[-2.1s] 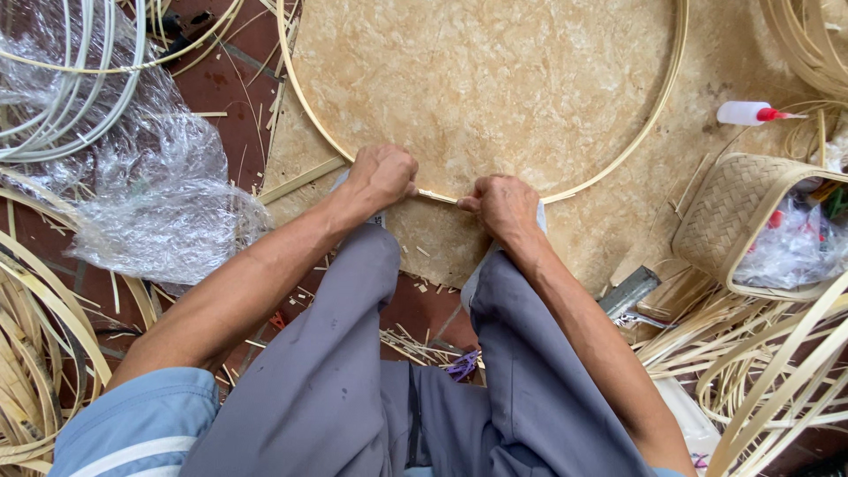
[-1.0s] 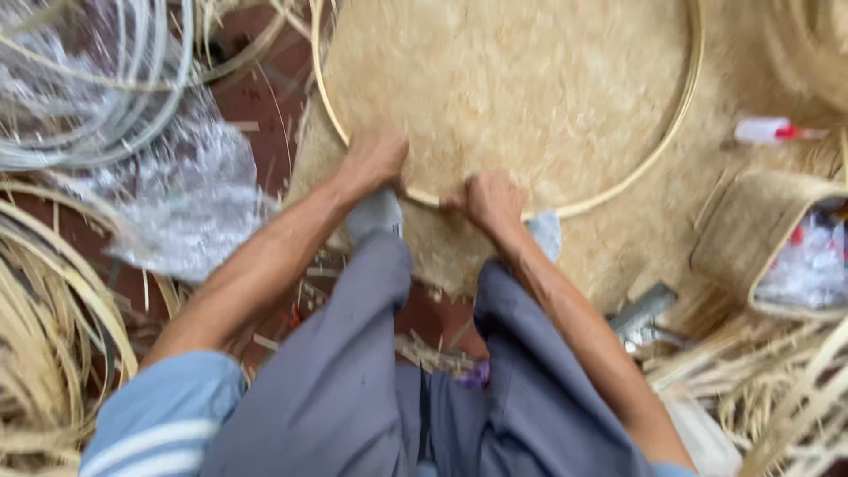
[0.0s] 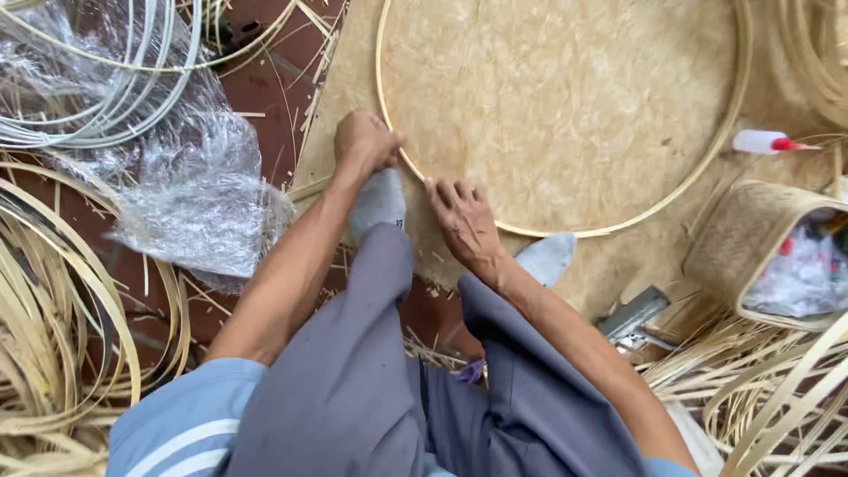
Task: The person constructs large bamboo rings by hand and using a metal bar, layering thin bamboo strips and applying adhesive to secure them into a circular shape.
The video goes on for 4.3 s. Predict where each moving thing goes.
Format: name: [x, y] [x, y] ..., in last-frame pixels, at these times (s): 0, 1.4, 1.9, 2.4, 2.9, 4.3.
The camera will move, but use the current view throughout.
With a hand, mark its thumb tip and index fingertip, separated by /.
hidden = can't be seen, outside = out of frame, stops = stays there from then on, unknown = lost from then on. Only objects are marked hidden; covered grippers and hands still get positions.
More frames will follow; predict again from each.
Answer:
thick layered bamboo hoop: [562, 73] [581, 145] stops
square metal bar: [631, 315] [635, 358] [603, 284] [577, 265] [516, 263] [501, 186]
short flat bamboo stick: [309, 189] [409, 201] [457, 229] [437, 231] hidden [344, 141]
left hand: [399, 162]/[386, 168] [419, 188]/[418, 177] [465, 235]/[471, 228] [449, 234]/[456, 225] [438, 243]/[456, 240] [372, 137]/[380, 140]
right hand: [444, 222]/[431, 188] [587, 378]/[614, 371] [565, 342]/[588, 315] [557, 341]/[611, 294] [525, 329]/[532, 285] [505, 266]/[539, 209]

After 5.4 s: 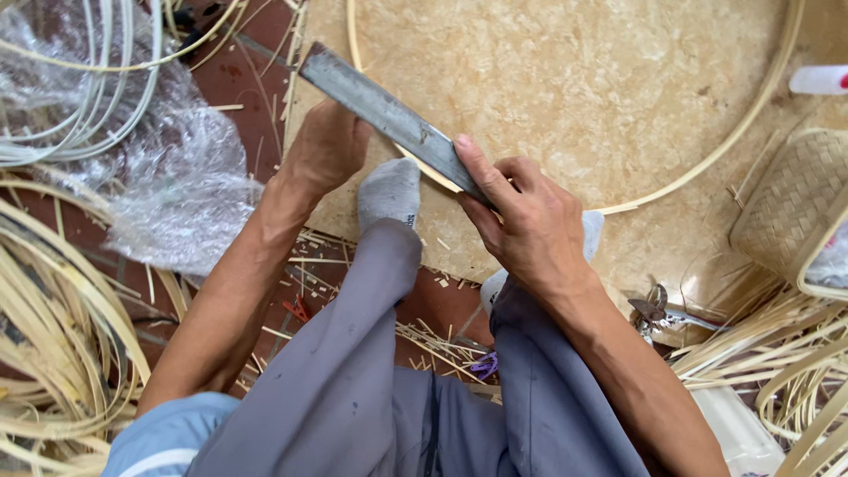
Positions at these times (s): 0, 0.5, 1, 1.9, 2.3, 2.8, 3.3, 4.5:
square metal bar: [398, 126] [644, 213] [592, 255] [628, 291] [765, 290] outside outside outside
short flat bamboo stick: hidden [499, 215] [527, 230] [622, 224] [668, 221] [833, 168] [817, 173] [800, 205]
left hand: [363, 112]/[366, 109] [504, 219]/[519, 215] [524, 232]/[544, 225] [598, 244]/[617, 242] [660, 232]/[669, 215] [818, 189]/[807, 175] [807, 192]/[799, 179] [803, 213]/[818, 200]
right hand: [468, 210]/[468, 146] [626, 309]/[694, 266] [613, 337]/[660, 294] [641, 359]/[697, 330] [730, 369]/[825, 344] [829, 370]/outside [837, 364]/outside [790, 307]/outside

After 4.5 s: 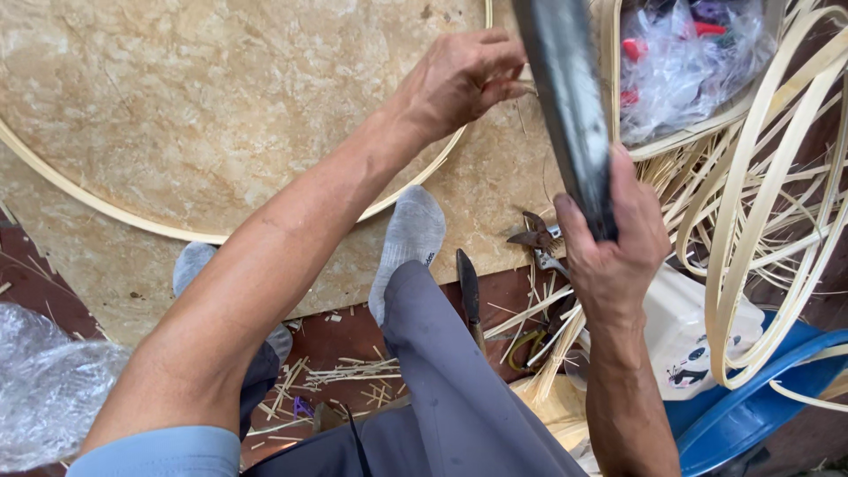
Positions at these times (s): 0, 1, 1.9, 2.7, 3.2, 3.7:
square metal bar: [572, 106] [669, 84] [666, 64] outside outside outside
short flat bamboo stick: [519, 82] hidden hidden hidden hidden [16, 228]
left hand: [527, 87]/[529, 67] outside outside outside outside [10, 243]/outside
right hand: [556, 198]/[608, 149] [602, 190]/[698, 129] [598, 160]/[709, 103] [604, 98]/outside [462, 116]/outside [246, 24]/outside

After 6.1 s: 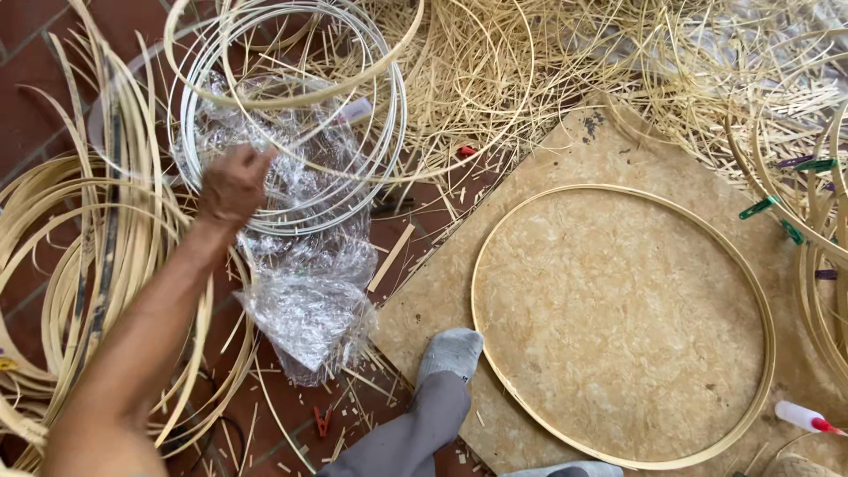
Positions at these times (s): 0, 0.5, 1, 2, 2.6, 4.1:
white ring with small tabs: [199, 106] [81, 129] [616, 278] [609, 361] [605, 344] [596, 311]
left hand: [268, 156]/[276, 149] [400, 99]/[401, 94] [629, 290]/[667, 292] [482, 403]/[485, 374] [502, 436]/[515, 421] [501, 406]/[509, 405]

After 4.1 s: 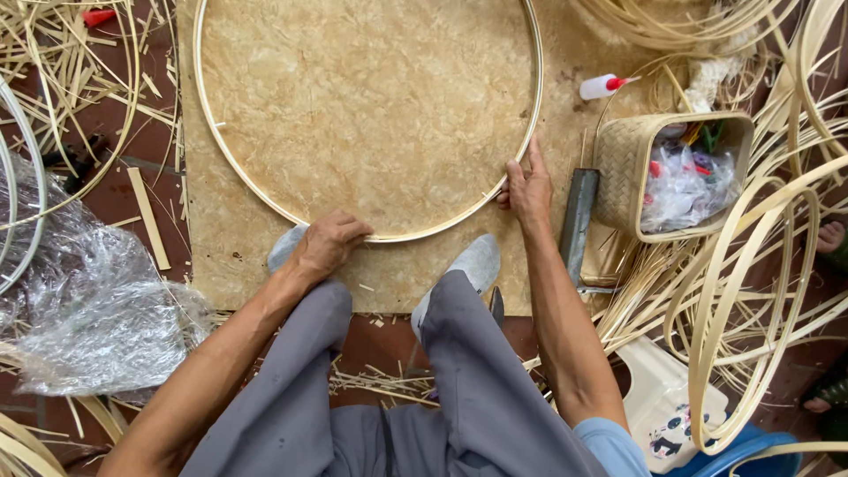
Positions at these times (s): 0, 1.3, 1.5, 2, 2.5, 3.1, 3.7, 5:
left hand: [361, 239]/[366, 232] [214, 140]/[206, 141] [265, 192]/[258, 189] [338, 245]/[347, 226] [349, 240]/[355, 224] [360, 248]/[362, 239] [204, 154]/[192, 147] outside
right hand: [509, 165]/[534, 134] [374, 240]/[379, 238] [376, 241]/[379, 233] [390, 248]/[379, 235] [430, 222]/[431, 213] [486, 189]/[494, 207] [490, 181]/[497, 197] [522, 153]/[518, 157]

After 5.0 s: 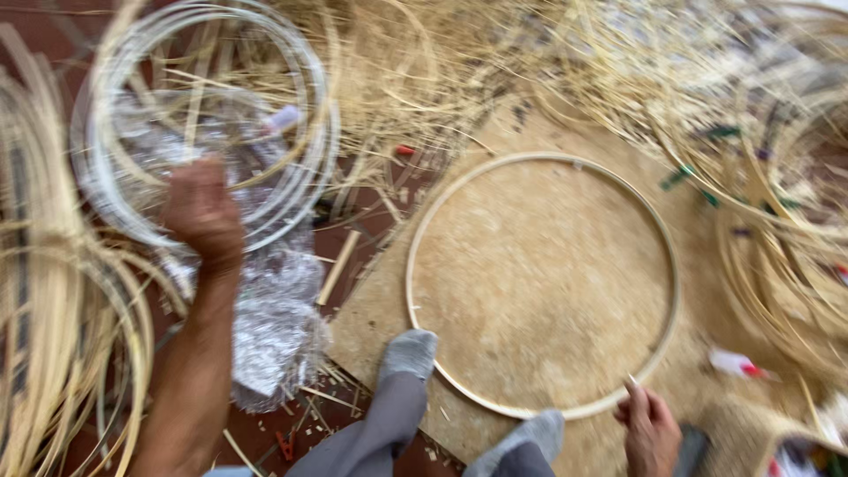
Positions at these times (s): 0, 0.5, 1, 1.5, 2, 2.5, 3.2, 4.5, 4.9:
thin bamboo ring: [245, 86] [561, 204] [535, 268] [527, 280] [536, 273] [531, 282] [530, 280] [534, 276] [529, 273]
left hand: [210, 163]/[221, 171] [326, 188]/[335, 197] [418, 245]/[421, 220] [421, 236]/[425, 215] [422, 229]/[428, 212] [421, 233]/[427, 216] [421, 231]/[427, 214] [427, 230]/[435, 210] [424, 230]/[434, 210]
right hand: [636, 387]/[629, 388] [719, 426]/[682, 371] [625, 403]/[639, 391] [609, 410]/[632, 397] [609, 411]/[640, 395] [610, 418]/[638, 402] [605, 418]/[636, 402] [611, 415]/[637, 399] [610, 411]/[632, 393]

